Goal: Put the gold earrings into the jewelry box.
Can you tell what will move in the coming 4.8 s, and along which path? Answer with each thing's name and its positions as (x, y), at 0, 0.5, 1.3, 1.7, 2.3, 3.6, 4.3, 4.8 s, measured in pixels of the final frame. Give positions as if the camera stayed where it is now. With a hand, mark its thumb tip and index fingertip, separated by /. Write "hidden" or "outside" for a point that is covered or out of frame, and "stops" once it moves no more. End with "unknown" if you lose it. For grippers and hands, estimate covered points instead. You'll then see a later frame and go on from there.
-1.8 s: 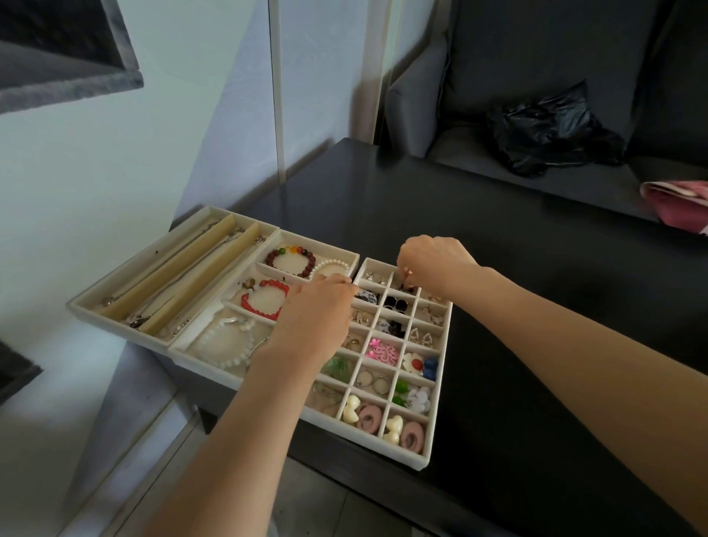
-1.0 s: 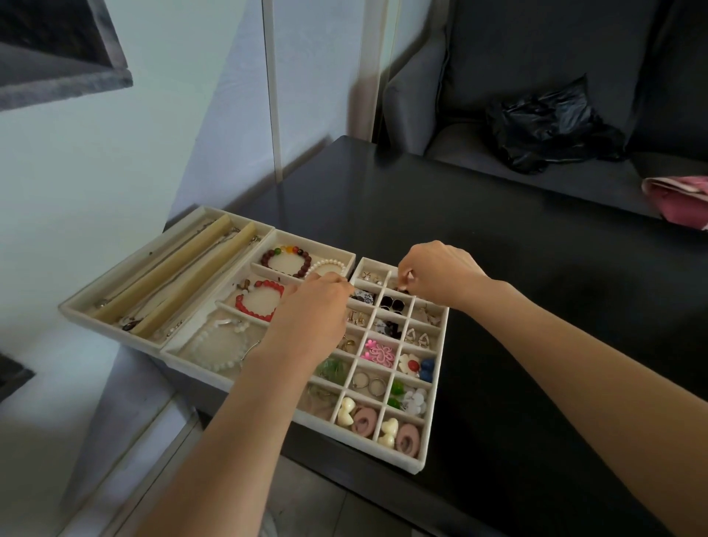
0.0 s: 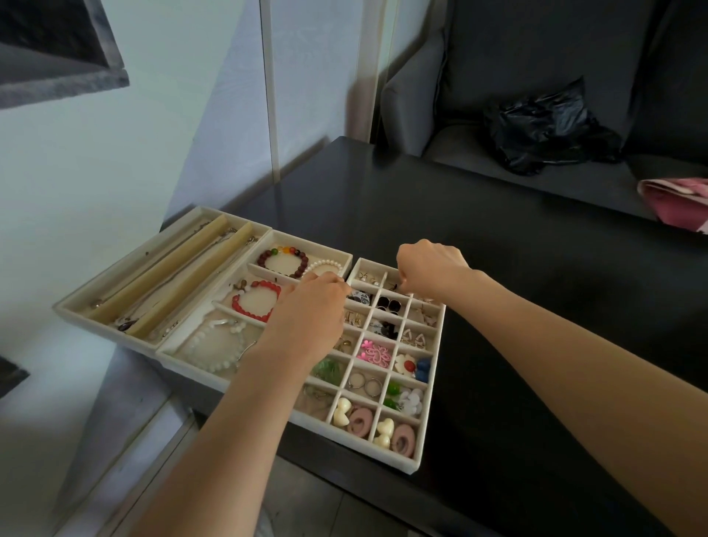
right hand: (402, 279)/(402, 272) (403, 277)/(400, 273) (406, 279)/(401, 273) (415, 261)/(408, 263) (404, 279)/(402, 288) (406, 278)/(403, 271) (415, 284)/(401, 279) (406, 280)/(404, 283)

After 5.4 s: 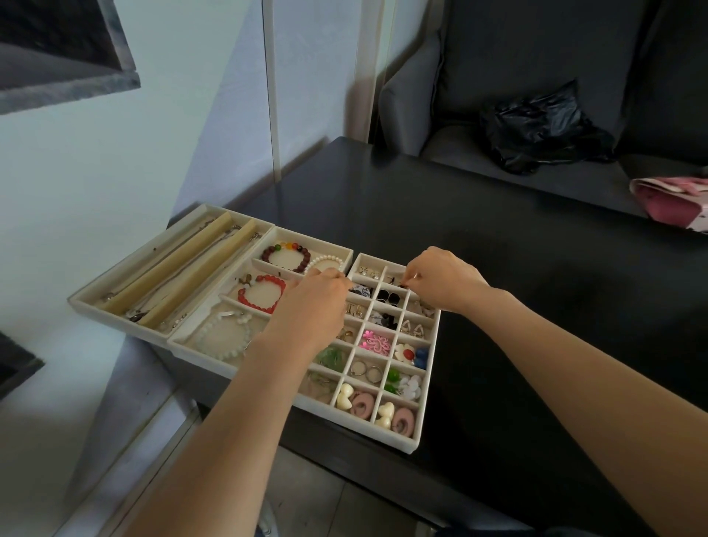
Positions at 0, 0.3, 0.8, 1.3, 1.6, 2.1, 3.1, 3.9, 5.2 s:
small gold earrings: (396, 279) (397, 281) (397, 281) (402, 275) (405, 272) (410, 267) (400, 267) (405, 271) (393, 281)
left hand: (342, 300)/(355, 270) (343, 301)/(356, 270) (358, 294)/(374, 268) (384, 276)/(406, 273) (384, 274)/(408, 270) (381, 266)/(400, 266) (375, 274)/(408, 274) (375, 273)/(409, 276) (353, 280)/(368, 254)
right hand: (410, 275)/(401, 280) (412, 280)/(401, 273) (417, 281)/(402, 269) (420, 274)/(394, 268) (419, 273)/(394, 265) (403, 270)/(397, 269) (395, 267)/(397, 270) (402, 274)/(397, 274) (418, 274)/(404, 261)

